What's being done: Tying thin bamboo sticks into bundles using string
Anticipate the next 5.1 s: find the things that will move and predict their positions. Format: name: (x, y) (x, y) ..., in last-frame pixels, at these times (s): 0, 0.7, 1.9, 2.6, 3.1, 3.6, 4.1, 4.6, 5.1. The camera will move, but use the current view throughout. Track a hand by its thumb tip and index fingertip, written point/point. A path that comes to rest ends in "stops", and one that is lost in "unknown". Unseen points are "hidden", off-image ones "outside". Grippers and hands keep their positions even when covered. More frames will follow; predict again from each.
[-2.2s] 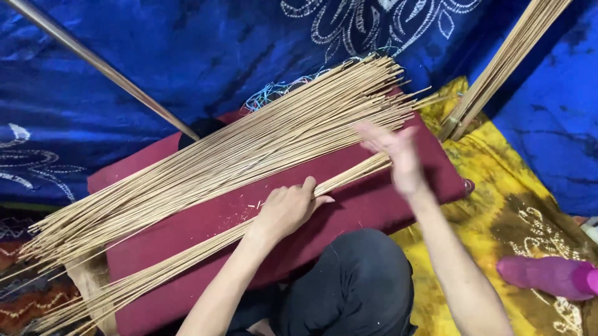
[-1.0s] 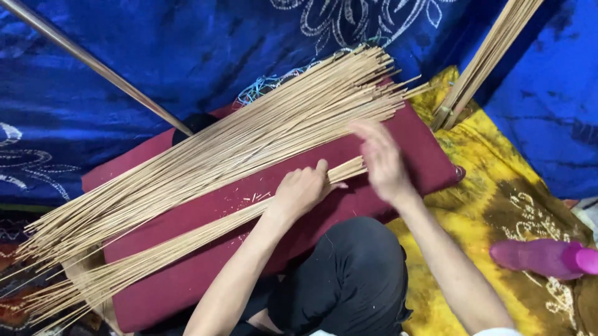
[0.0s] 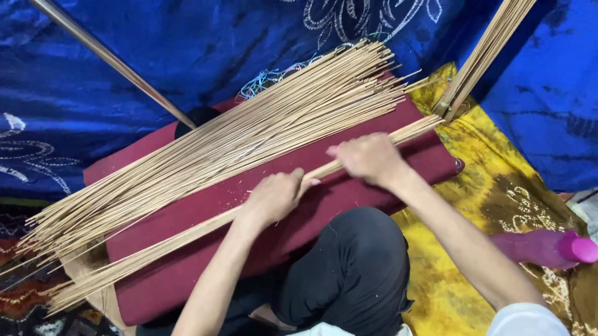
small bunch of thin bamboo sticks: (248, 207) (254, 206) (262, 208) (262, 208) (265, 206) (273, 207) (264, 208) (253, 212) (245, 215)
left hand: (313, 183)/(297, 189) (300, 185)/(289, 189) (298, 187)/(296, 183) (294, 186)/(290, 184) (289, 192)/(280, 179) (285, 210)/(281, 211) (281, 215)/(278, 211) (258, 207)/(262, 201) (253, 209)/(252, 208)
right hand: (332, 151)/(347, 156) (324, 172)/(321, 165) (325, 176)/(318, 173) (323, 173)/(319, 167) (311, 174)/(313, 171) (314, 176)/(314, 175) (285, 180)/(283, 177) (281, 191)/(281, 191) (268, 191)/(273, 194)

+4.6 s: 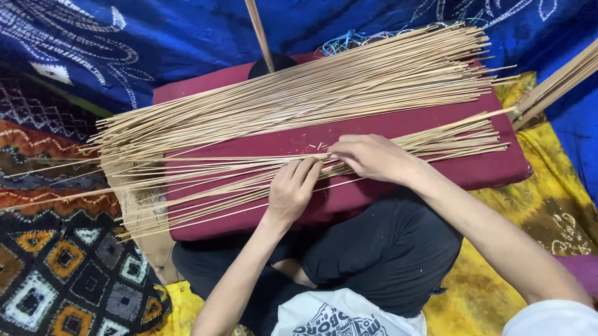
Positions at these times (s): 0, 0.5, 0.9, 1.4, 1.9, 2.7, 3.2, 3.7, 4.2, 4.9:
small bunch of thin bamboo sticks: (308, 170) (299, 170) (300, 167) (294, 168) (298, 167) (294, 165) (290, 163) (288, 159) stops
left hand: (317, 166)/(322, 161) (309, 166)/(309, 166) (317, 183)/(316, 180) (308, 166)/(308, 164) (309, 178)/(307, 176) (300, 170)/(304, 162) (296, 172)/(295, 168) (299, 176)/(295, 176) (292, 168)/(290, 166) (290, 175)/(291, 172)
right hand: (340, 157)/(338, 157) (329, 153)/(330, 158) (329, 152)/(325, 151) (331, 157)/(326, 160) (328, 155)/(329, 156) (326, 152)/(324, 154) (328, 150)/(324, 149) (325, 145)/(321, 147) (328, 153)/(320, 155) (325, 148)/(325, 150)

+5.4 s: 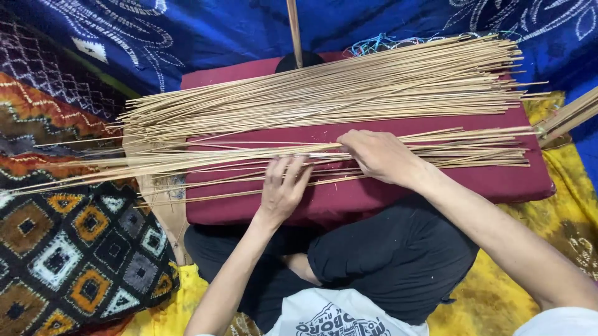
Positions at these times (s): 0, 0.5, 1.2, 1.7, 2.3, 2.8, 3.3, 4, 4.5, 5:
small bunch of thin bamboo sticks: (308, 154) (309, 152) (307, 148) (306, 148) (302, 150) (303, 155) (296, 155) stops
left hand: (310, 169)/(311, 168) (308, 157)/(305, 159) (305, 164)/(305, 162) (302, 161)/(300, 155) (309, 176)/(315, 170) (299, 173)/(302, 163) (295, 165)/(303, 161) (308, 175)/(304, 173) (300, 171)/(304, 168) (300, 166)/(300, 165)

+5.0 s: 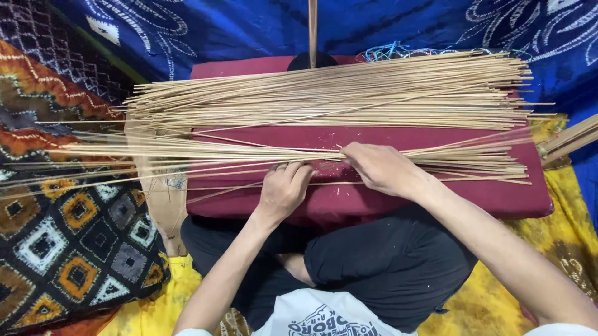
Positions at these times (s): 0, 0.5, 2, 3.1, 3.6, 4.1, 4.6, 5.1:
left hand: (310, 169)/(310, 168) (313, 179)/(308, 179) (322, 172)/(327, 167) (296, 168)/(305, 167) (293, 168)/(303, 169) (294, 164)/(293, 163) (303, 175)/(303, 172) (294, 168)/(300, 169)
right hand: (354, 160)/(349, 159) (354, 155)/(354, 155) (361, 147)/(356, 146) (352, 155)/(352, 157) (351, 157)/(349, 155) (353, 152)/(352, 154) (356, 152)/(353, 153) (355, 156)/(354, 158)

